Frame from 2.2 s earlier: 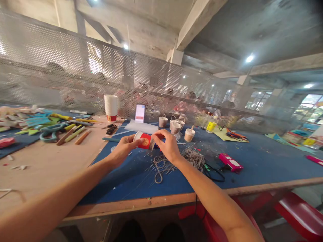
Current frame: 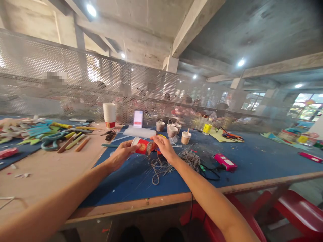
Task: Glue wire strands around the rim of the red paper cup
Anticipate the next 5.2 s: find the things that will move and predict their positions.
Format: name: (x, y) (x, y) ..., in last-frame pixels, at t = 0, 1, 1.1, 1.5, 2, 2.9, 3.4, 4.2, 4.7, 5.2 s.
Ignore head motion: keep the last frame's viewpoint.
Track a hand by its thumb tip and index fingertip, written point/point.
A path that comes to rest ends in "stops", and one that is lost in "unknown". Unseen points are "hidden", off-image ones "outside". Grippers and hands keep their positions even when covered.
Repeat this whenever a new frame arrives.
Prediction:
red and white paper cup: (142, 147) (140, 143) (140, 142) (134, 138) (132, 137) (132, 138) (134, 138) stops
blue hot glue gun: hidden hidden hidden hidden (161, 151) (167, 130) (164, 126) (156, 141) stops
left hand: (142, 145)/(144, 145) (138, 140)/(141, 140) (138, 140)/(140, 140) (133, 137)/(134, 137) (132, 136)/(131, 136) (132, 136)/(132, 136) (134, 138)/(133, 139) (134, 138)/(134, 139) stops
right hand: (154, 136)/(150, 141) (150, 145)/(150, 141) (151, 145)/(151, 143) (146, 150)/(146, 151) (165, 140)/(167, 145) (167, 135)/(168, 136) (162, 131)/(163, 137) (152, 146)/(154, 144) (153, 146)/(156, 143) (153, 146)/(157, 143)

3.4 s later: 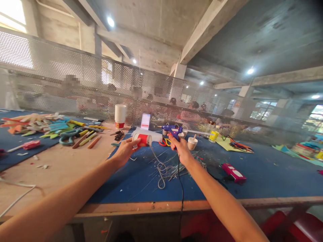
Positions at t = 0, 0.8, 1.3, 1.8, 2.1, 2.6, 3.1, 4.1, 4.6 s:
blue hot glue gun: (173, 130) (163, 144) (163, 144) stops
right hand: (170, 135)/(170, 141) (160, 149)/(161, 147) stops

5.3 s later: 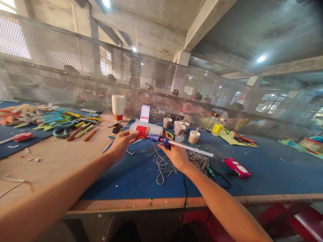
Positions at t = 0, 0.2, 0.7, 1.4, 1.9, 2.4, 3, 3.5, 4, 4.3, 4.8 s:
red and white paper cup: (140, 132) (140, 132) (140, 132) (140, 133) (142, 133) (144, 136) (144, 136) (145, 137) stops
blue hot glue gun: (161, 140) (161, 140) (161, 140) (169, 131) (168, 136) (164, 144) (162, 144) (159, 144) stops
left hand: (140, 131)/(141, 133) (141, 131)/(141, 133) (141, 131)/(141, 133) (139, 130)/(140, 132) (141, 131)/(141, 133) (144, 135)/(144, 135) (146, 136)/(146, 137) (147, 137)/(148, 138) stops
right hand: (159, 146)/(162, 140) (159, 146)/(162, 140) (159, 146)/(162, 141) (165, 137)/(168, 142) (166, 140)/(170, 147) (166, 143)/(171, 144) (154, 140)/(156, 143) (154, 132)/(154, 136) (155, 133)/(155, 135) stops

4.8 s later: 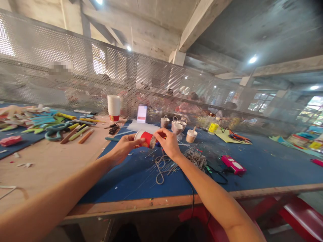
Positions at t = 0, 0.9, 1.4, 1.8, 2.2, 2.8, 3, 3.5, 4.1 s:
red and white paper cup: (145, 139) (146, 141) (146, 140) (144, 138) (142, 139) (140, 134) stops
blue hot glue gun: (158, 144) (158, 144) (158, 144) (158, 144) (158, 144) (158, 144) (158, 144) (166, 140) (167, 127)
left hand: (147, 139)/(147, 140) (147, 142)/(149, 141) (146, 140)/(146, 140) (144, 138)/(145, 138) (142, 135)/(144, 136) (139, 134)/(139, 132) stops
right hand: (155, 133)/(155, 136) (155, 137)/(157, 140) (159, 130)/(154, 134) (152, 136)/(151, 139) (152, 137)/(152, 137) (156, 139)/(156, 140) (166, 142)/(170, 145) (167, 142)/(173, 148) (166, 132)/(168, 133)

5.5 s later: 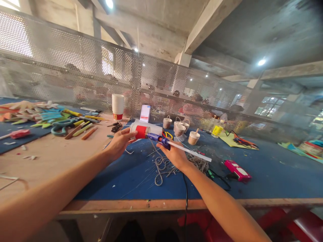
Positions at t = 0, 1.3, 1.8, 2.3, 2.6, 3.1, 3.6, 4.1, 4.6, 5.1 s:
blue hot glue gun: (160, 139) (160, 139) (160, 138) (160, 138) (161, 138) (162, 137) (167, 134) (166, 136) (163, 142) (160, 147)
right hand: (157, 145)/(161, 143) (158, 145)/(162, 144) (159, 144)/(162, 142) (159, 144)/(163, 142) (160, 143)/(163, 141) (161, 143)/(163, 140) (162, 138)/(164, 140) (165, 141)/(166, 147) (163, 146)/(168, 149) (158, 139)/(155, 142)

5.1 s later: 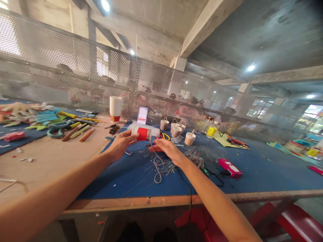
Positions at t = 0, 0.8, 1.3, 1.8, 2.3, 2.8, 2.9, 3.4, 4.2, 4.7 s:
red and white paper cup: (141, 134) (144, 138) stops
left hand: (141, 135)/(141, 134) (144, 137)/(146, 136) (145, 138)/(147, 138) (145, 139)/(147, 138) (145, 139)/(146, 140) (145, 140)/(146, 140) (145, 140)/(147, 140) (145, 143)/(147, 140) (144, 139)/(146, 137) (143, 138)/(146, 136)
right hand: (156, 140)/(153, 143) (155, 134)/(156, 136) (155, 134)/(156, 137) (155, 134)/(156, 137) (156, 134)/(156, 137) (156, 135)/(157, 137) (156, 135)/(157, 137) (156, 136)/(157, 138) (161, 129)/(155, 136) (156, 138)/(154, 137)

